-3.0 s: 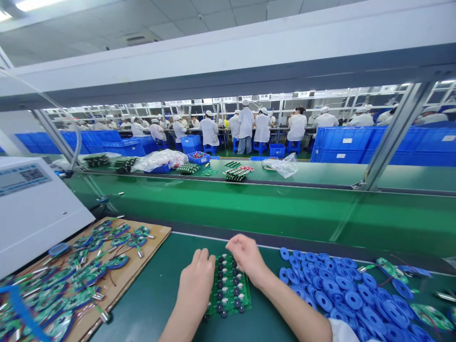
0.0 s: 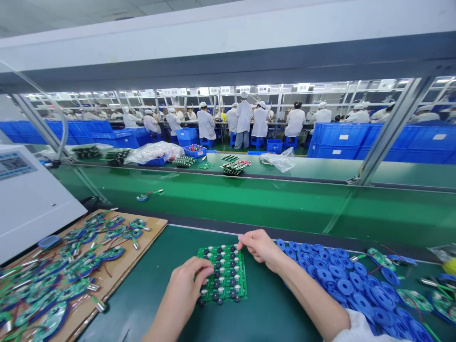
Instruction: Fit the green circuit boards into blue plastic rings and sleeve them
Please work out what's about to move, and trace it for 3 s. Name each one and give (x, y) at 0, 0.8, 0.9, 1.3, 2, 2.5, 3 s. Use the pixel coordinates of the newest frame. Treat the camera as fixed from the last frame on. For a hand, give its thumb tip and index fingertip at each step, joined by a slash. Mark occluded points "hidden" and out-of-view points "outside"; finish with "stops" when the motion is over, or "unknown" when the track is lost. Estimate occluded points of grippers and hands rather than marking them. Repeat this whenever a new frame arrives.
left hand: (208, 265)/(213, 275) (231, 280)/(238, 287) (229, 281)/(237, 289) (229, 276)/(236, 286) (215, 266)/(220, 276) (216, 260)/(219, 266) (228, 282)/(237, 284)
right hand: (237, 234)/(241, 248) (242, 228)/(240, 236) (242, 226)/(243, 238) (237, 238)/(249, 241) (233, 256)/(238, 259) (245, 247)/(251, 246) (219, 263)/(225, 279)

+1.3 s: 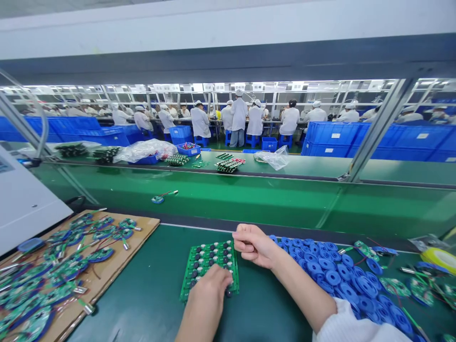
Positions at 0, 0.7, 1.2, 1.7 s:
left hand: (223, 273)/(230, 284) (209, 264)/(214, 274) (209, 259)/(213, 264) (221, 280)/(230, 281)
right hand: (230, 236)/(243, 239) (226, 254)/(232, 257) (238, 245)/(244, 243) (213, 261)/(218, 277)

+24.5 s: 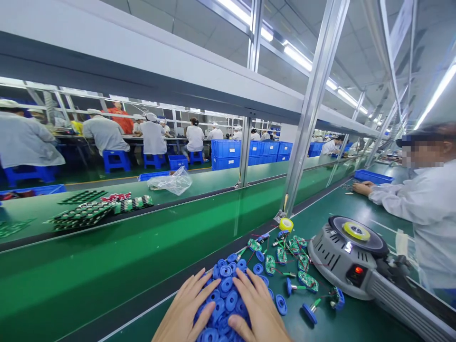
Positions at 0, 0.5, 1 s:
pile of blue plastic rings: (224, 302) (215, 317) (218, 310)
left hand: (212, 304)/(221, 279) (188, 302)/(197, 292) (210, 273)/(218, 262)
right hand: (229, 320)/(232, 279) (243, 288)/(247, 264) (246, 301)/(247, 276)

